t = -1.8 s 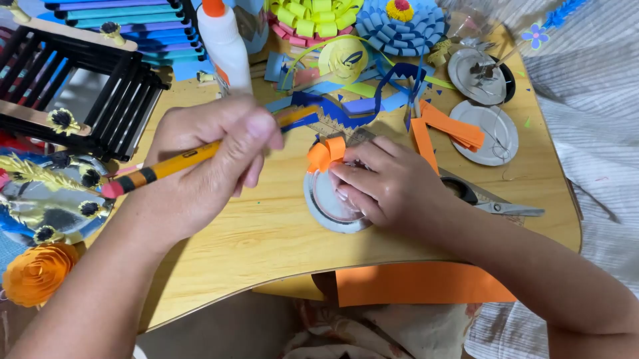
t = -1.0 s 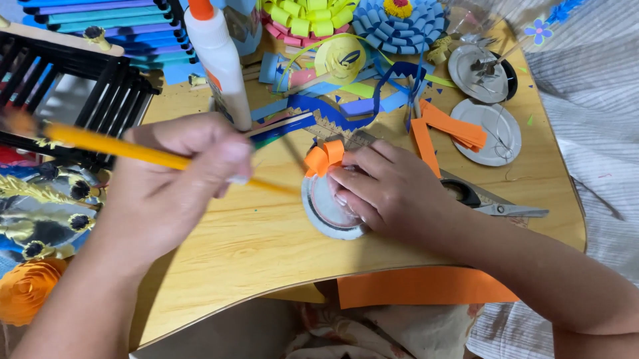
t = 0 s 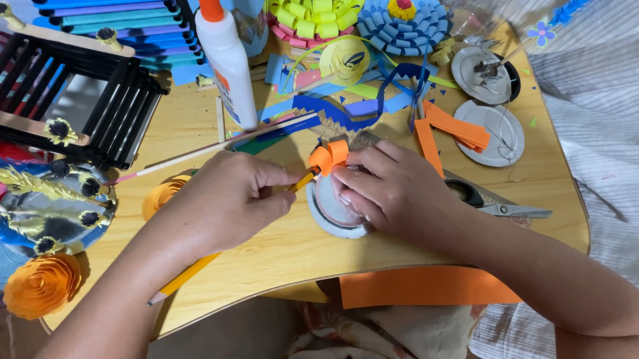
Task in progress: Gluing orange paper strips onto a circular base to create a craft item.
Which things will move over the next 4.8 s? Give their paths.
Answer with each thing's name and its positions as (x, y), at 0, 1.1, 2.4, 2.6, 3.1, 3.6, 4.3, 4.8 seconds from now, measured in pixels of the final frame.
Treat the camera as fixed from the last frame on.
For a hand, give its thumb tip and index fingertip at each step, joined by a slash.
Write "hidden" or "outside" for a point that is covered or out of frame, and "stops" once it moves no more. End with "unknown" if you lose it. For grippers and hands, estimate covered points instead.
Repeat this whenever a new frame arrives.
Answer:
yellow pencil: (234, 237) (237, 239) (252, 239) stops
left hand: (291, 197)/(302, 191) (292, 197)/(283, 210) (289, 170)/(288, 166) (291, 164)/(284, 169) (291, 161)/(284, 171) (296, 156)/(290, 162) (304, 161)/(298, 165) (306, 161)/(295, 166)
right hand: (345, 186)/(338, 176) (348, 185)/(336, 177) (351, 201)/(346, 198) (352, 203)/(344, 196) (351, 199)/(347, 197) (353, 198)/(351, 204) (354, 199)/(353, 205) (358, 204)/(356, 200)

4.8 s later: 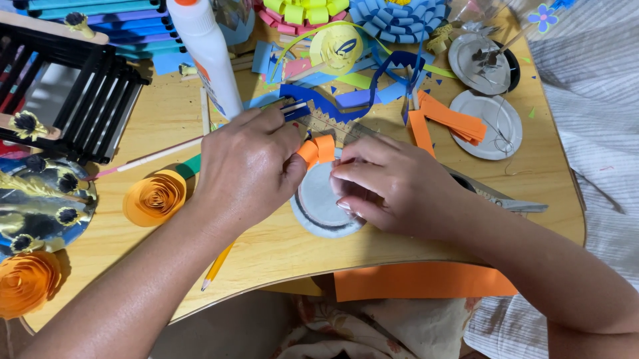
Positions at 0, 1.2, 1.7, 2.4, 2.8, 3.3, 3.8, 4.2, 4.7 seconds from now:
long wooden stick: (185, 146) (185, 146) (185, 146) (185, 146) (185, 146) (185, 146) (185, 146) (258, 114) (261, 58)
thin wooden stick: (295, 107) (295, 107) (295, 107) (295, 107) (295, 107) (295, 107) (295, 107) (276, 110) hidden
left hand: (292, 149)/(280, 155) (292, 133)/(276, 152) (290, 137)/(280, 153) (297, 137)/(283, 148) (297, 140)/(284, 150) (293, 138)/(282, 148) (250, 124)/(241, 130) (228, 133)/(220, 125) (252, 93)/(240, 101)
right hand: (346, 193)/(343, 189) (343, 194)/(327, 170) (343, 196)/(326, 166) stops

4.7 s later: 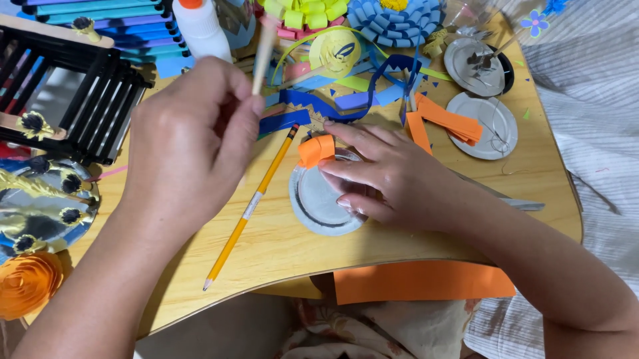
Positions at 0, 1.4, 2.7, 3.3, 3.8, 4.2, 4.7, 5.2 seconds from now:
long wooden stick: (262, 65) (304, 105) (271, 90) stops
left hand: (253, 99)/(242, 106) (307, 148)/(296, 139) (290, 137)/(281, 150) (291, 138)/(278, 156) (298, 135)/(281, 155) (299, 130)/(281, 155) stops

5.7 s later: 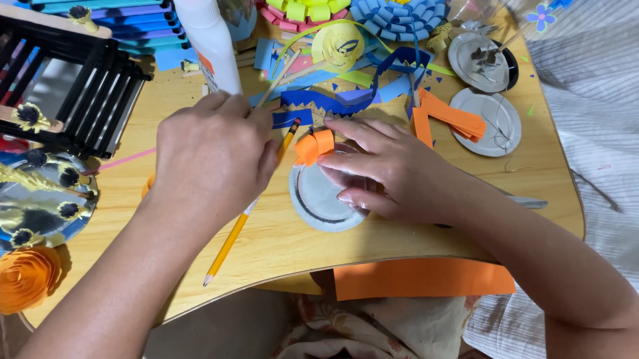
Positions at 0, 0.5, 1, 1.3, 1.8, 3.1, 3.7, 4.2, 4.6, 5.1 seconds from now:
long wooden stick: (272, 90) (272, 90) (268, 95) (285, 99) (295, 84) (302, 71) (278, 98) (261, 79) (276, 102) (296, 133)
left hand: (270, 132)/(251, 140) (256, 141)/(245, 143) (231, 147)/(224, 151) (247, 144)/(251, 134) (312, 148)/(303, 140) (290, 144)/(283, 146) (300, 156)/(304, 155) (299, 150)/(299, 151) (308, 155)/(311, 152) (306, 165)/(313, 156)

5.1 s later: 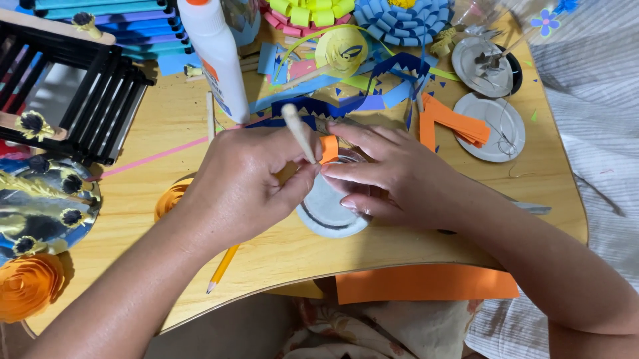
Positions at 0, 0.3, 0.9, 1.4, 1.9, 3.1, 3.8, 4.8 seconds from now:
long wooden stick: (301, 136) (282, 69) (340, 114) (345, 119) (353, 127) (255, 87) (247, 89) (250, 88)
left hand: (309, 167)/(316, 158) (270, 142)/(286, 108) (289, 166)/(288, 166) (293, 163)/(282, 167) (293, 161)/(281, 169) (305, 131)/(296, 147) (313, 145)/(303, 162) (300, 132)/(288, 149)
right hand: (346, 200)/(326, 175) (348, 201)/(326, 171) (353, 195)/(327, 173) (354, 189)/(328, 177) (355, 190)/(325, 175) (338, 222)/(321, 173) (336, 223)/(324, 173) (337, 239)/(322, 173)

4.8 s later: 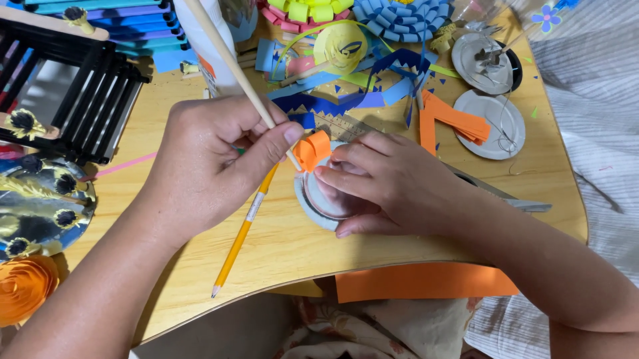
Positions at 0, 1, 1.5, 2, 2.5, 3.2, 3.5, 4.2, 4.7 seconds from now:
gray round base with orange paper loops: (332, 192) (332, 193) (332, 193) (309, 184) (313, 188) (322, 202) stops
long wooden stick: (247, 85) (276, 115) (264, 136) (303, 64) (261, 90) (336, 99) (333, 96) (342, 104) (345, 107)
left hand: (298, 129)/(286, 147) (324, 159)/(318, 167) (327, 158)/(303, 179) (288, 122)/(250, 155) (302, 128)/(289, 144) (294, 156)/(294, 157) (300, 151)/(293, 153) (301, 148)/(300, 153) (301, 151)/(300, 152)
right hand: (337, 237)/(320, 171) (341, 238)/(323, 169) (341, 238)/(331, 177) (332, 238)/(334, 196) (334, 190)/(330, 122) (332, 185)/(345, 180) (331, 193)/(342, 184) (336, 190)/(342, 184) (337, 193)/(338, 180)

